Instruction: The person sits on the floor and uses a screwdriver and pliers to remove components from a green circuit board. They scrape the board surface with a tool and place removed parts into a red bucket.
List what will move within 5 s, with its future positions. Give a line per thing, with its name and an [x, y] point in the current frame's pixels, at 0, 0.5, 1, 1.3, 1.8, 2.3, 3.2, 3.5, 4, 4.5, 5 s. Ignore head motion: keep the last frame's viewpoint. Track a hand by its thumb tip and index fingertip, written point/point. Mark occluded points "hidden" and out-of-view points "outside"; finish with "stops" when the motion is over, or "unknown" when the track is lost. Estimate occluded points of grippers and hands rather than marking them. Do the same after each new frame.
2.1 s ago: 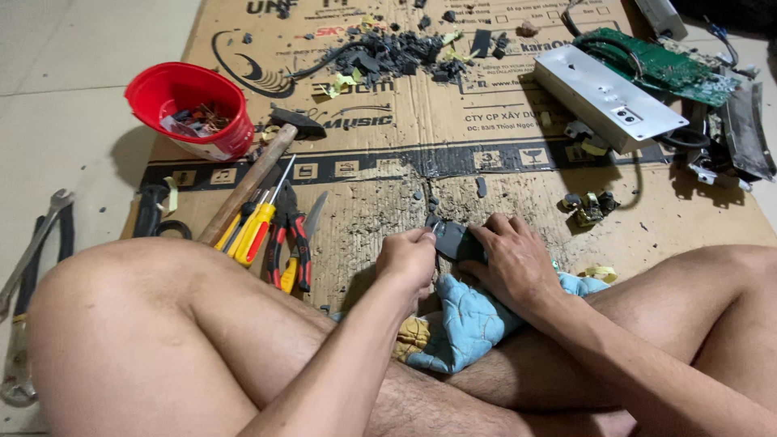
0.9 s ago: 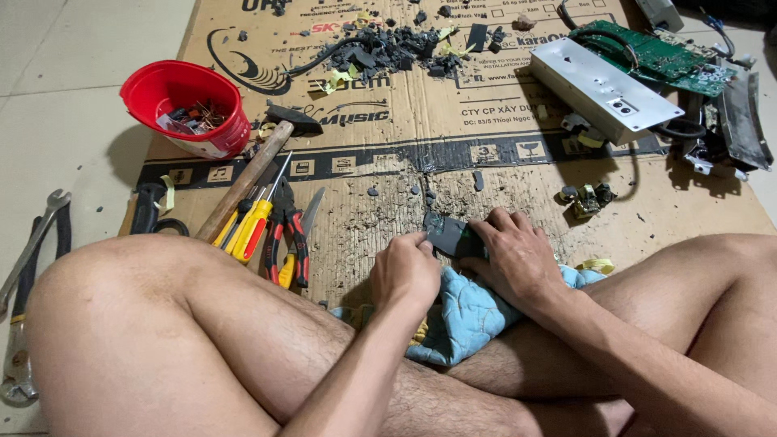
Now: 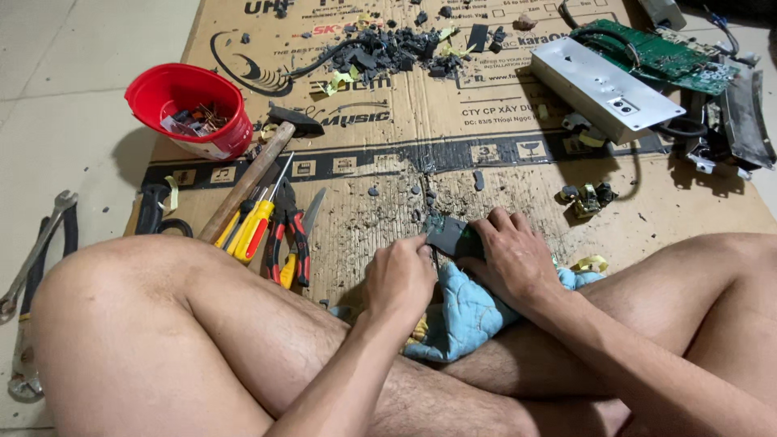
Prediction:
thin metal scraping tool: [425, 243] [418, 240] [427, 235] [421, 234] [421, 232] [418, 231] [416, 235] [428, 227] stops

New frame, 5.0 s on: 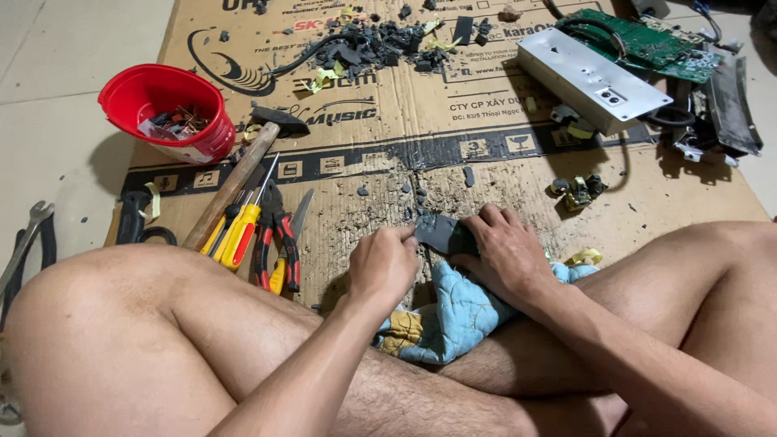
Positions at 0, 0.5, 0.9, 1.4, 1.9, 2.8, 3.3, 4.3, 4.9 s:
thin metal scraping tool: [414, 228] [421, 233] [421, 230] [418, 226] [421, 229] [428, 236] [428, 233] [427, 228] [422, 228]
left hand: [416, 252]/[420, 241] [423, 257]/[427, 248] [419, 250]/[428, 244] [424, 248]/[425, 241] [434, 257]/[433, 247] [429, 249]/[429, 241] [436, 253]/[437, 243] [433, 259]/[440, 247] [424, 245]/[424, 236]

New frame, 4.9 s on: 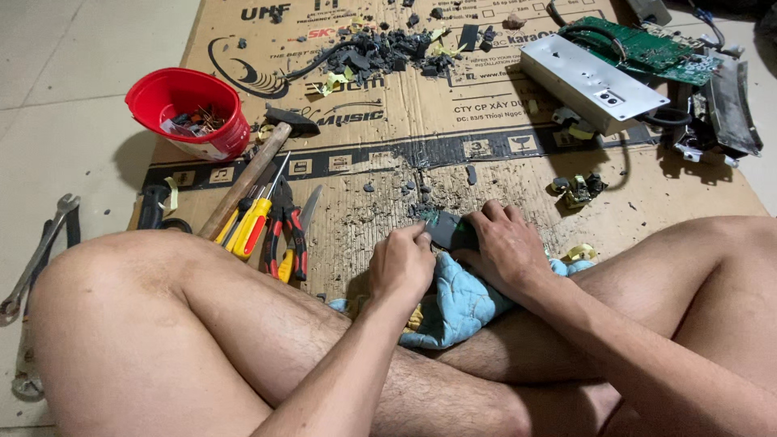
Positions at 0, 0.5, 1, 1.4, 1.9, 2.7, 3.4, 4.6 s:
thin metal scraping tool: [425, 223] [428, 224] [423, 224] [422, 219] [433, 227] [437, 236] [440, 225] hidden
left hand: [426, 239]/[427, 231] [429, 233]/[428, 229] [421, 239]/[425, 233] [412, 249]/[424, 231] [434, 254]/[439, 242] [440, 265]/[445, 251] [443, 246]/[445, 237] [450, 241]/[448, 228]
right hand: [458, 256]/[467, 223] [458, 256]/[467, 224] [461, 259]/[471, 228] [459, 258]/[470, 228] [461, 259]/[470, 227] [460, 259]/[468, 227] [473, 259]/[474, 231] [478, 259]/[475, 233]

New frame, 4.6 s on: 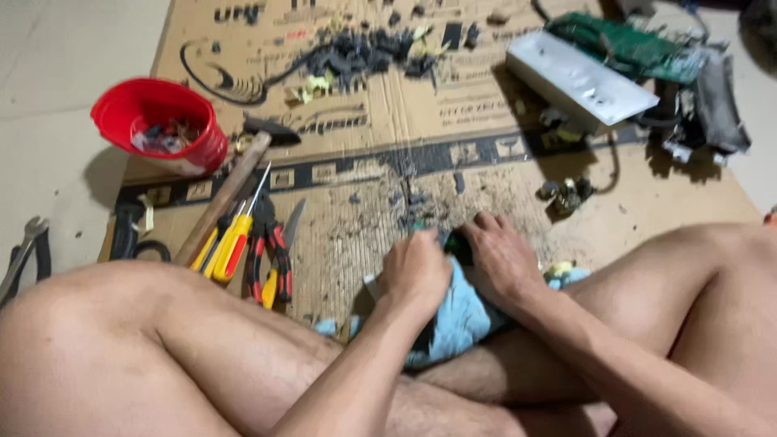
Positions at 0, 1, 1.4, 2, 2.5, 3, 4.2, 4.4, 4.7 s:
thin metal scraping tool: hidden [449, 243] hidden hidden hidden hidden [417, 246] [434, 254] [441, 251]
left hand: [440, 250]/[438, 236] [448, 271]/[463, 269] [442, 269]/[454, 268] [447, 252]/[452, 246] [443, 266]/[454, 256] [433, 252]/[438, 246] [410, 280]/[421, 259] [429, 286]/[437, 269] [431, 287]/[446, 265]
right hand: [469, 266]/[466, 239] [469, 268]/[480, 243] [463, 266]/[478, 243] [478, 261]/[483, 242] [468, 269]/[482, 244] [468, 268]/[483, 243] [469, 265]/[458, 220] [472, 270]/[475, 225] [472, 268]/[477, 239]

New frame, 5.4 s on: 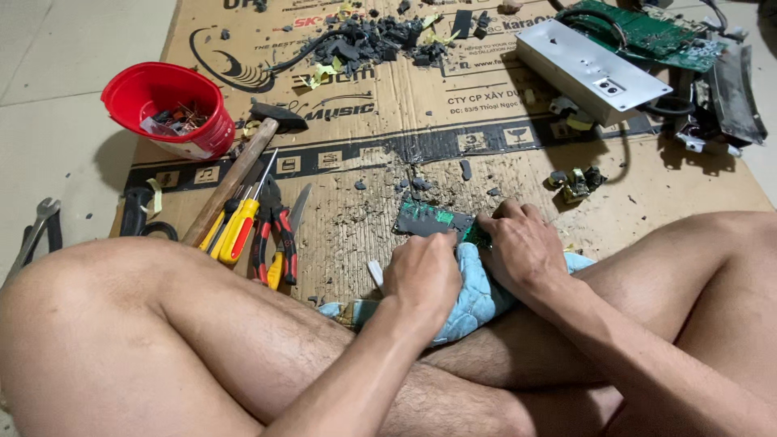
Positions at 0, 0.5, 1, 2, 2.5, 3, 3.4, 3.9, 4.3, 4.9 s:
thin metal scraping tool: [454, 232] [459, 232] [456, 225] [424, 232] [427, 230] [428, 227] [434, 228] [434, 213] [428, 221] [422, 214]
left hand: [446, 263]/[459, 249] [457, 258]/[459, 242] [466, 243]/[467, 232] [422, 262]/[433, 251] [427, 266]/[426, 241] [436, 262]/[429, 239] [442, 245]/[436, 230] [436, 228]/[439, 215] [420, 250]/[433, 237] [383, 230]/[406, 222]
right hand: [484, 254]/[484, 236] [496, 243]/[484, 233] [497, 231]/[482, 234] [476, 248]/[479, 219] [478, 247]/[475, 215] [476, 246]/[475, 212] [485, 226]/[475, 214] [485, 242]/[477, 217] [484, 248]/[476, 215] [487, 250]/[482, 215]

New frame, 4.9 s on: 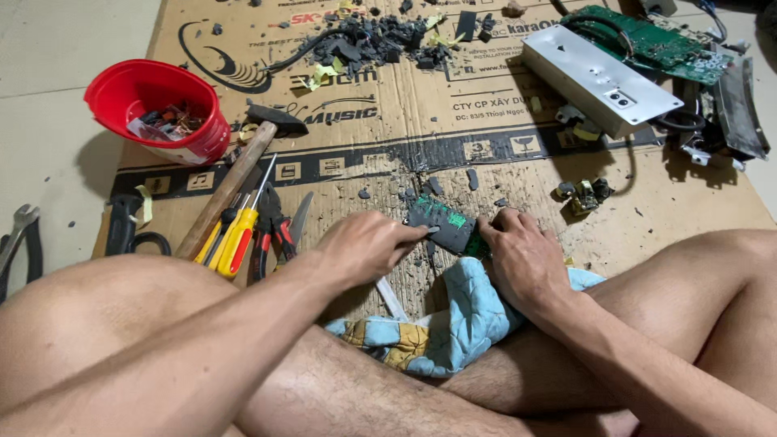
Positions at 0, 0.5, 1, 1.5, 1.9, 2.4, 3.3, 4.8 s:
thin metal scraping tool: [431, 229] [432, 231] [414, 223] [435, 218] [441, 234] [439, 229] [438, 225] [443, 233]
left hand: [391, 246]/[414, 237] [419, 250]/[428, 239] [400, 260]/[416, 245] [437, 255]/[445, 233] [436, 265]/[444, 249] [440, 270]/[439, 246] [441, 255]/[437, 235] [444, 255]/[450, 246]
right hand: [493, 262]/[487, 226] [491, 259]/[483, 223] [480, 271]/[482, 222] [444, 226]/[457, 230] [439, 249]/[460, 255] [447, 250]/[464, 268] [447, 248]/[464, 265] [450, 245]/[463, 260]

